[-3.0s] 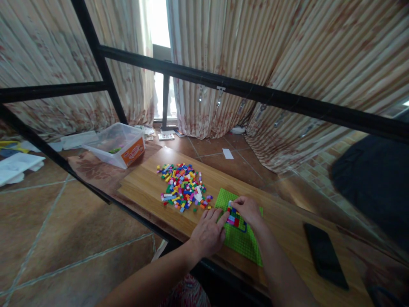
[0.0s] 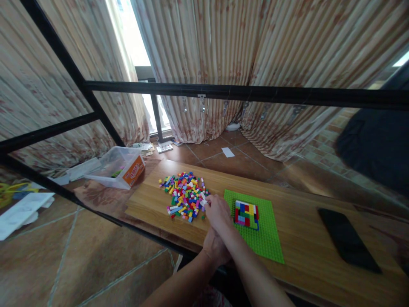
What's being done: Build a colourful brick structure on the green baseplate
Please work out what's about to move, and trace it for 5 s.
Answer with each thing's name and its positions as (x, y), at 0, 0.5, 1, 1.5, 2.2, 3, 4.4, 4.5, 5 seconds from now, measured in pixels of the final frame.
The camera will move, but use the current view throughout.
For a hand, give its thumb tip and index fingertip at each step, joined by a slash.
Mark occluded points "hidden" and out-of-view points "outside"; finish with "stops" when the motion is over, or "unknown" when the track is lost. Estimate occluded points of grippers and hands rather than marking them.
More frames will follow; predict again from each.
small pink-purple brick: hidden hidden (227, 206) (240, 216) stops
right hand: (207, 204)/(204, 203) (198, 204)/(197, 203) (227, 209)/(224, 203) (239, 214)/(236, 209) (240, 215)/(237, 206) (240, 215)/(238, 210) (250, 227)/(239, 210) (251, 233)/(243, 216) (292, 257)/(283, 247)

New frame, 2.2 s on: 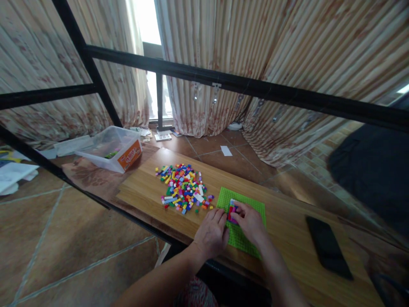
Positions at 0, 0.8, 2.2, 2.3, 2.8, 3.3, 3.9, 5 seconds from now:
left hand: (228, 231)/(230, 217) (229, 231)/(230, 217) (227, 230)/(229, 216) (227, 229)/(230, 215) (226, 225)/(235, 213) (227, 227)/(233, 214) (227, 234)/(229, 227) (232, 232)/(235, 221)
right hand: (233, 213)/(232, 204) (234, 213)/(232, 208) (242, 226)/(233, 208) (243, 232)/(237, 214) (278, 258)/(270, 248) (274, 256)/(267, 247) (228, 221)/(221, 217) (199, 189)/(198, 189)

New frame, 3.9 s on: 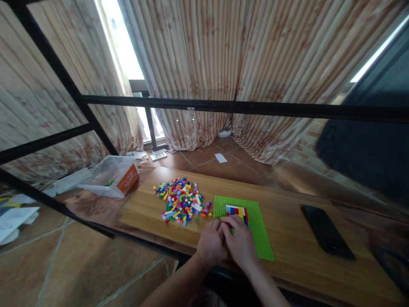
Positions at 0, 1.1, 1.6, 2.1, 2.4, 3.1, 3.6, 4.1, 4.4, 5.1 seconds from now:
small white brick: hidden hidden hidden (207, 210) (237, 233) (231, 237) (254, 222) (249, 222) stops
left hand: (228, 238)/(230, 231) (234, 235)/(235, 224) unknown
right hand: (224, 224)/(219, 222) (196, 199)/(195, 199) (167, 198)/(167, 202) (209, 205)/(207, 205) (237, 225)/(232, 224) (234, 232)/(230, 233) (257, 222)/(255, 224) (250, 224)/(248, 224) (251, 226)/(248, 225) (251, 221)/(248, 222)

